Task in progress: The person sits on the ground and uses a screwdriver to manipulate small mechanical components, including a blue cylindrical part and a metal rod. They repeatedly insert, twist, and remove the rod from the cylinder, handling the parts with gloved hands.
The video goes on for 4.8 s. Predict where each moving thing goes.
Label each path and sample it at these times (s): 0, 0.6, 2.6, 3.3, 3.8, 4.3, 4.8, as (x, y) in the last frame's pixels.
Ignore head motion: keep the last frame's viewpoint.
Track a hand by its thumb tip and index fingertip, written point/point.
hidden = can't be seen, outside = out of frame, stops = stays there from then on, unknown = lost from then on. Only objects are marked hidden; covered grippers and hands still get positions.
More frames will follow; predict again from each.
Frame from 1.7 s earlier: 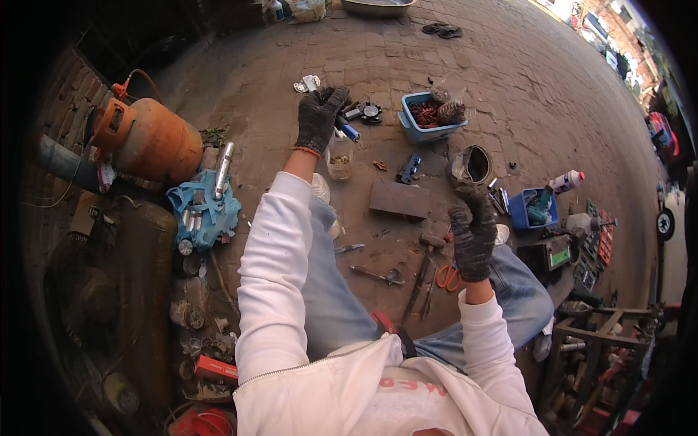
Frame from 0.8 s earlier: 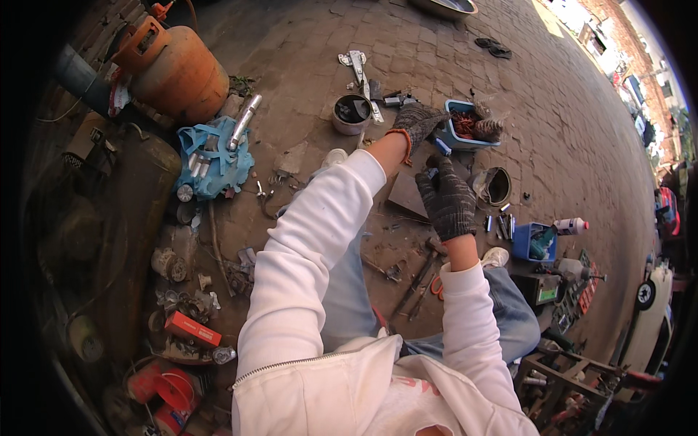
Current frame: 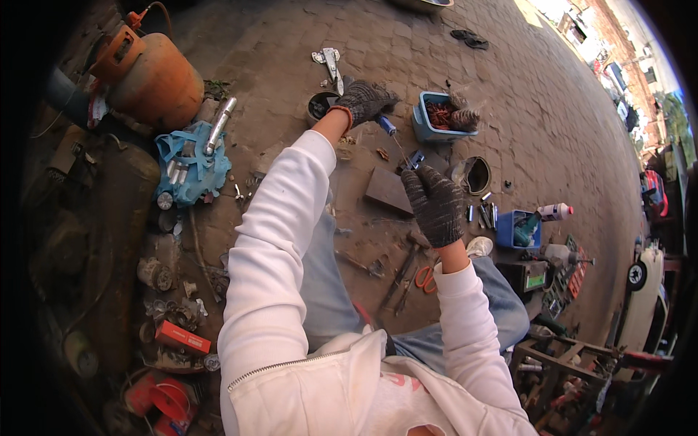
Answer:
blue cylindrical part with black housing: (383, 121) (341, 101) (411, 128) (395, 107) (376, 106) (381, 107) (391, 113)
thin copper wire strand: (401, 150) hidden hidden (399, 131) (385, 136) (393, 144) (396, 141)
left hand: (393, 112)/(388, 115) (342, 81)/(340, 90) (427, 103)/(425, 110) (410, 84)/(408, 89) (399, 76)/(391, 87) (395, 96)/(393, 97) (410, 96)/(405, 102)
right hand: (408, 178)/(415, 175) (441, 253)/(446, 247) (402, 151)/(405, 144) (411, 142)/(401, 144) (410, 147)/(404, 161) (403, 165)/(400, 163) (459, 138)/(444, 133)

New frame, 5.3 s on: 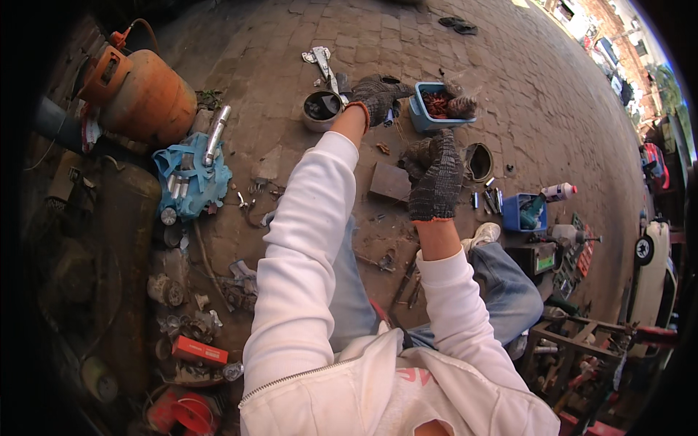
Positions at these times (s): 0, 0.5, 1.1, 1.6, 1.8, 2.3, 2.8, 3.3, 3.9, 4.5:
blue cylindrical part with black housing: (389, 112) (337, 102) (260, 124) (300, 74) (291, 67) (244, 74) (460, 166) (459, 183) (450, 144) (330, 63)
thin copper wire strand: (400, 133) (392, 189) (408, 152) (418, 129) (380, 117) (296, 100) (375, 147) (468, 214) (450, 175) (402, 199)
left hand: (408, 92)/(403, 97) (343, 81)/(345, 89) (268, 100)/(268, 107) (289, 47)/(286, 49) (270, 46)/(272, 49) (220, 64)/(231, 61) (458, 147)/(455, 139) (459, 160)/(458, 171) (444, 116)/(448, 132) (318, 59)/(323, 61)
right hand: (443, 134)/(427, 143) (428, 234)/(424, 217) (561, 357)/(557, 345) (480, 270)/(483, 261) (434, 272)/(434, 266) (442, 267)/(444, 270) (477, 202)/(471, 191) (478, 196)/(453, 205) (458, 205)/(451, 196) (398, 263)/(401, 260)

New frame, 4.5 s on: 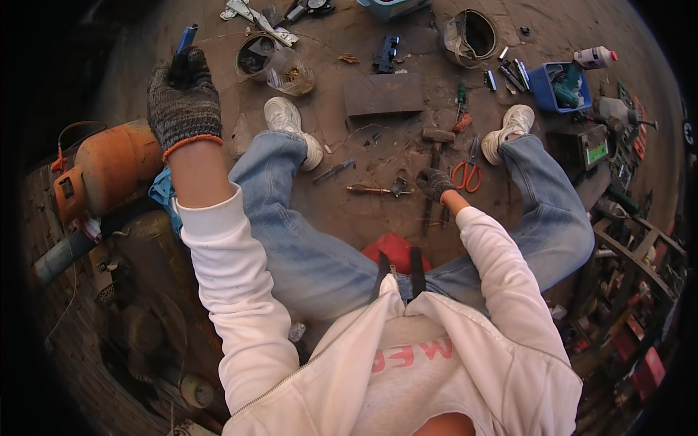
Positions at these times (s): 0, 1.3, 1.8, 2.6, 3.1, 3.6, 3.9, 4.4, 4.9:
blue cylindrical part with black housing: (183, 49) (252, 75) (311, 60) (307, 52) (294, 34) (318, 34) (305, 20) (320, 46) (340, 57)
green-handled screwdriver: (461, 97) (459, 80) (462, 39) (375, 64) (343, 58) (352, 78) (350, 64) (395, 46) (400, 46)
left hand: (166, 62)/(176, 55) (222, 70)/(237, 54) (285, 9)/(318, 22) (269, 4)/(295, 11) (254, 8)/(281, 9) (272, 2)/(304, 5) outside outside (324, 3)/(348, 14)
right hand: (418, 180)/(422, 173) (450, 84)/(462, 75) (500, 57)/(492, 35) (417, 104)/(394, 61) (363, 114)/(358, 62) (353, 104)/(359, 70) (357, 86)/(360, 50) (382, 65)/(383, 39) (385, 51)/(383, 36)

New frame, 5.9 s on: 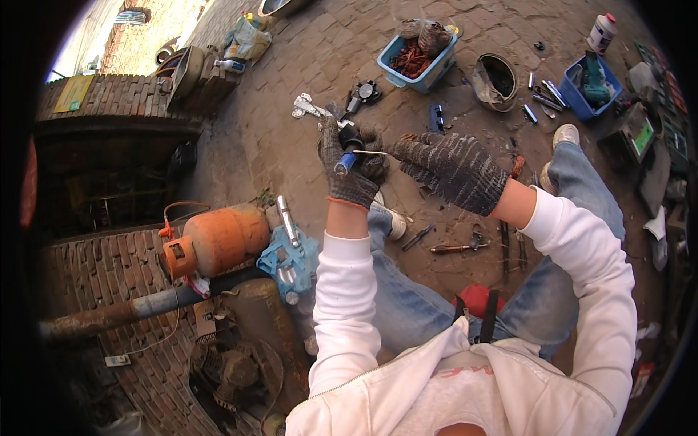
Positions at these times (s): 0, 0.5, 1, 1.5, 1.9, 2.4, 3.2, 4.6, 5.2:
blue cylindrical part with black housing: (349, 153) (365, 155) (375, 147) (358, 143) (350, 147) (361, 141) (355, 147) (387, 92) (374, 95)
green-handled screwdriver: (387, 154) (391, 156) (408, 126) (401, 146) (397, 149) (401, 152) (400, 159) (442, 92) (415, 172)
left hand: (321, 120)/(357, 133) (340, 116)/(369, 133) (336, 112)/(369, 117) (331, 113)/(355, 99) (332, 119)/(360, 107) (349, 120)/(371, 114) (352, 118)/(386, 112) (374, 111)/(355, 89) (349, 115)/(340, 96)
right hand: (408, 172)/(393, 146) (403, 155)/(395, 154) (411, 140)/(405, 132) (411, 155)/(401, 147) (409, 162)/(397, 141) (412, 165)/(399, 144) (418, 165)/(406, 177) (427, 104)/(426, 83) (418, 180)/(407, 153)

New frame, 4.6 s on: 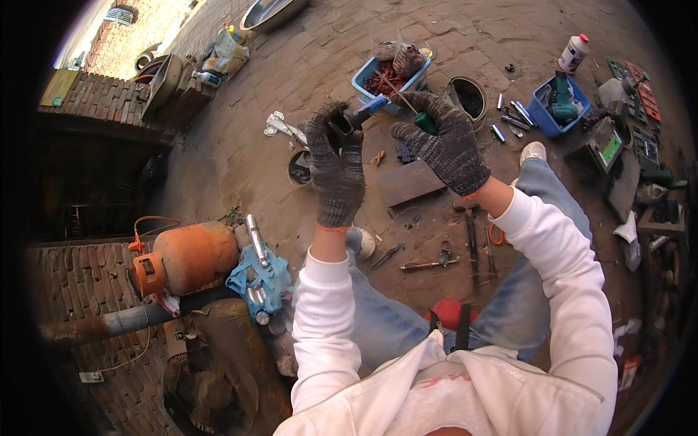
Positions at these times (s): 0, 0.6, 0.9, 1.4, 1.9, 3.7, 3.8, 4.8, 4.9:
blue cylindrical part with black housing: (364, 112) (352, 115) (338, 129) (332, 142) (337, 155) (357, 133) (356, 133) (352, 144) (346, 153)
green-handled screwdriver: (417, 113) (389, 189) (386, 148) (381, 157) (382, 175) (368, 145) (368, 145) (398, 129) (394, 137)
left hand: (351, 130)/(334, 108) (327, 133)/(319, 115) (307, 140)/(305, 126) (299, 139)/(305, 132) (319, 148)/(308, 131) (326, 139)/(337, 131) (324, 139)/(336, 130) (329, 139)/(340, 137) (317, 139)/(334, 138)
right hand: (402, 124)/(402, 104) (391, 197)/(381, 171) (393, 158)/(390, 150) (392, 160)/(388, 168) (387, 170)/(384, 189) (378, 158)/(373, 143) (377, 159)/(371, 143) (388, 145)/(390, 129) (383, 150)/(386, 135)

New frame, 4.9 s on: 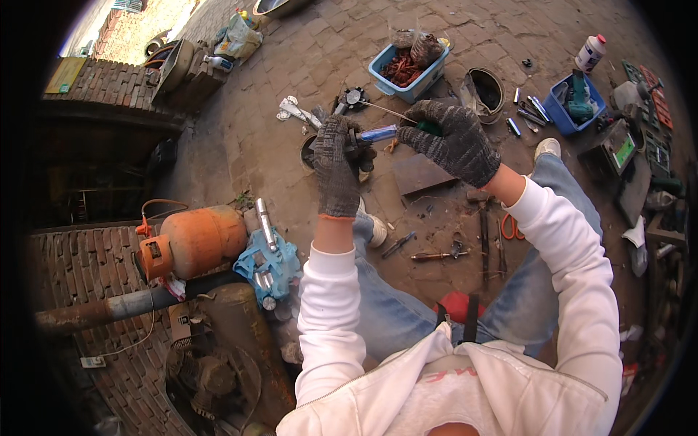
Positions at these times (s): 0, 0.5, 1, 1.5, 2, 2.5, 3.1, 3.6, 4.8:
blue cylindrical part with black housing: (365, 136) (361, 119) (351, 119) (361, 134) (366, 128) (365, 127) (361, 122) stops
green-handled screwdriver: (416, 122) (414, 98) (395, 137) (400, 146) (399, 145) (398, 144) (395, 141) (397, 145) (396, 148)
left hand: (336, 121)/(354, 121) (331, 111)/(352, 118) (331, 116)/(365, 127) (345, 122)/(373, 135) (344, 123)/(374, 134) (338, 121)/(370, 134) (333, 126)/(365, 134) (339, 125)/(366, 137) (338, 127)/(350, 124)
right hand: (404, 135)/(407, 120) (422, 103)/(414, 112) (406, 148)/(403, 138) (409, 154)/(407, 154) (417, 161)/(412, 147) (413, 160)/(408, 146) (402, 152)/(398, 141) (400, 151)/(389, 152) (406, 162)/(394, 164)

